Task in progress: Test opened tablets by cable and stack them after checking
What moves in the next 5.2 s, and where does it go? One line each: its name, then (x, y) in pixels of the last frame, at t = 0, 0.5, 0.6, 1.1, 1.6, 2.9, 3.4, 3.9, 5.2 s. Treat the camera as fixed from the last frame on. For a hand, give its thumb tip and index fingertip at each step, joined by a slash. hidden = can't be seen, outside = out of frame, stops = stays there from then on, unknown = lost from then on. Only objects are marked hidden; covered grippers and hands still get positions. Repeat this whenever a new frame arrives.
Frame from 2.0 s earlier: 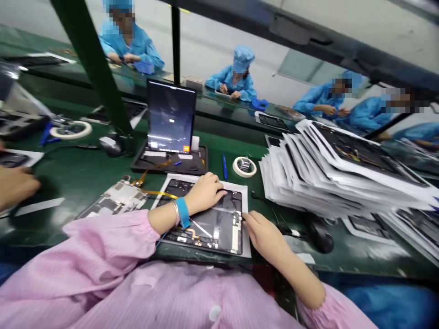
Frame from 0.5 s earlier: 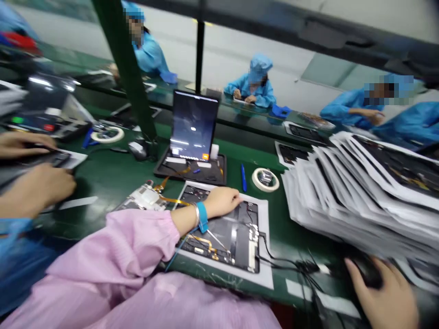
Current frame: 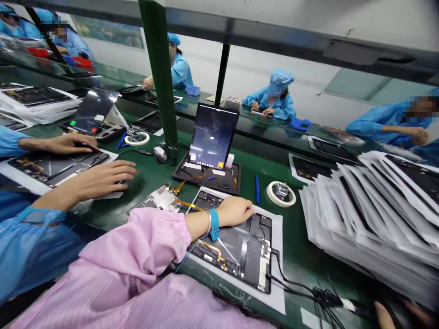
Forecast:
black computer mouse: hidden (395, 307) (388, 308) (388, 308) (388, 308) hidden hidden (402, 325) (402, 325)
blue pry tool: (257, 189) (257, 189) (257, 189) (257, 189) (257, 189) (257, 189) (257, 189) (257, 189) (296, 238)
thin black cable with angled plug: (277, 255) (277, 255) (277, 255) (287, 242) (281, 247) stops
left hand: (256, 212)/(248, 214) (255, 212)/(246, 215) (254, 211)/(245, 214) (254, 211)/(244, 214) (254, 211)/(244, 215) (255, 210)/(247, 212) (256, 212)/(247, 213) (255, 212)/(246, 214) (208, 171)/(204, 168)

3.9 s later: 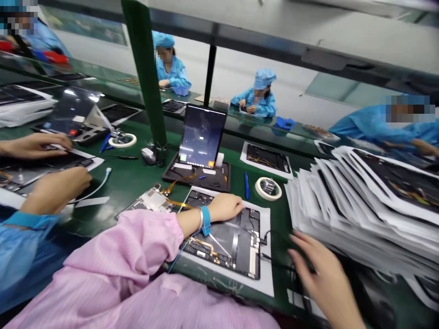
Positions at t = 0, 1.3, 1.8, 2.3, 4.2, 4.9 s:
opened black tablet on white foam sheet: (223, 236) (223, 236) (223, 236) (223, 236) (238, 179) (268, 166)
blue pry tool: (247, 186) (281, 229) (283, 228) (285, 227) hidden (239, 191)
left hand: (245, 209)/(237, 211) (199, 172)/(196, 169) (206, 220)/(201, 215) (202, 217)/(197, 219) unknown
right hand: (284, 255)/(279, 241) (264, 220)/(262, 217) unknown

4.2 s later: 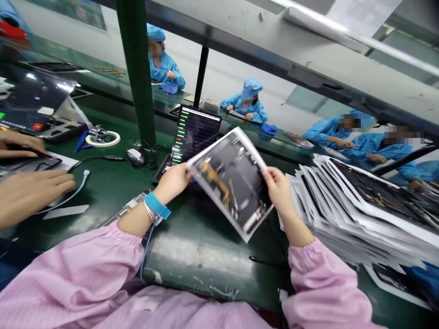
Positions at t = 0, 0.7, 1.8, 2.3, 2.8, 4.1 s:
opened black tablet on white foam sheet: (233, 183) (262, 170) stops
opened black tablet on white foam sheet: (370, 192) (370, 192) (433, 217) (398, 204) outside (216, 237)
right hand: (261, 172)/(258, 174) (317, 178)/(317, 156) (377, 221)/(377, 209) (361, 217)/(362, 208) outside/(437, 229) (206, 221)/(207, 222)

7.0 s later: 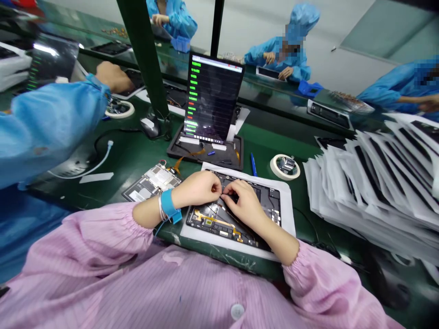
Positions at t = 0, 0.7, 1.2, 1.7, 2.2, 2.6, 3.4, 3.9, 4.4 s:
opened black tablet on white foam sheet: (235, 212) (235, 212) (237, 213) (235, 216) (233, 224) (237, 228) stops
black USB adapter cable: hidden hidden hidden hidden hidden (357, 267) (315, 251) (307, 249) (308, 248)
thin black cable with angled plug: hidden hidden hidden (313, 221) (307, 234) (291, 238) hidden hidden hidden
left hand: (218, 194)/(220, 198) (224, 137)/(215, 116) (259, 185)/(254, 184) (269, 194)/(254, 193) (266, 199)/(251, 199) (266, 197)/(251, 199) (266, 200)/(254, 200) (266, 201)/(252, 202) (269, 199)/(260, 198)
right hand: (225, 197)/(226, 197) (228, 195)/(229, 198) (299, 210)/(294, 212) (305, 253)/(308, 257) (313, 239)/(301, 231) (292, 242)/(283, 235) (297, 243)/(296, 228) (293, 244)/(288, 246) (288, 239)/(283, 242)

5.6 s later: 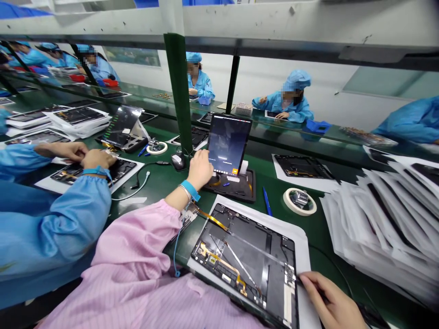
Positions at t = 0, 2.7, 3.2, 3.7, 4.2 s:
black USB adapter cable: (319, 294) hidden (320, 300) (387, 325) (387, 325)
left hand: (210, 164)/(210, 153) (229, 170)/(229, 155) (245, 181)/(247, 170) (278, 230)/(263, 231) (274, 228)/(259, 229)

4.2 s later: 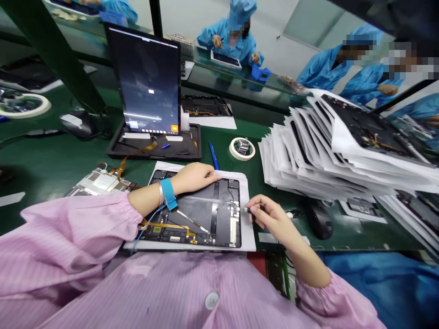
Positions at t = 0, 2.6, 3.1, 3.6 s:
thin black cable with angled plug: (252, 207) (240, 208) (240, 208) (244, 205)
left hand: (221, 177)/(208, 182) (164, 117)/(159, 93) (216, 178)/(209, 176) (216, 175)/(208, 171)

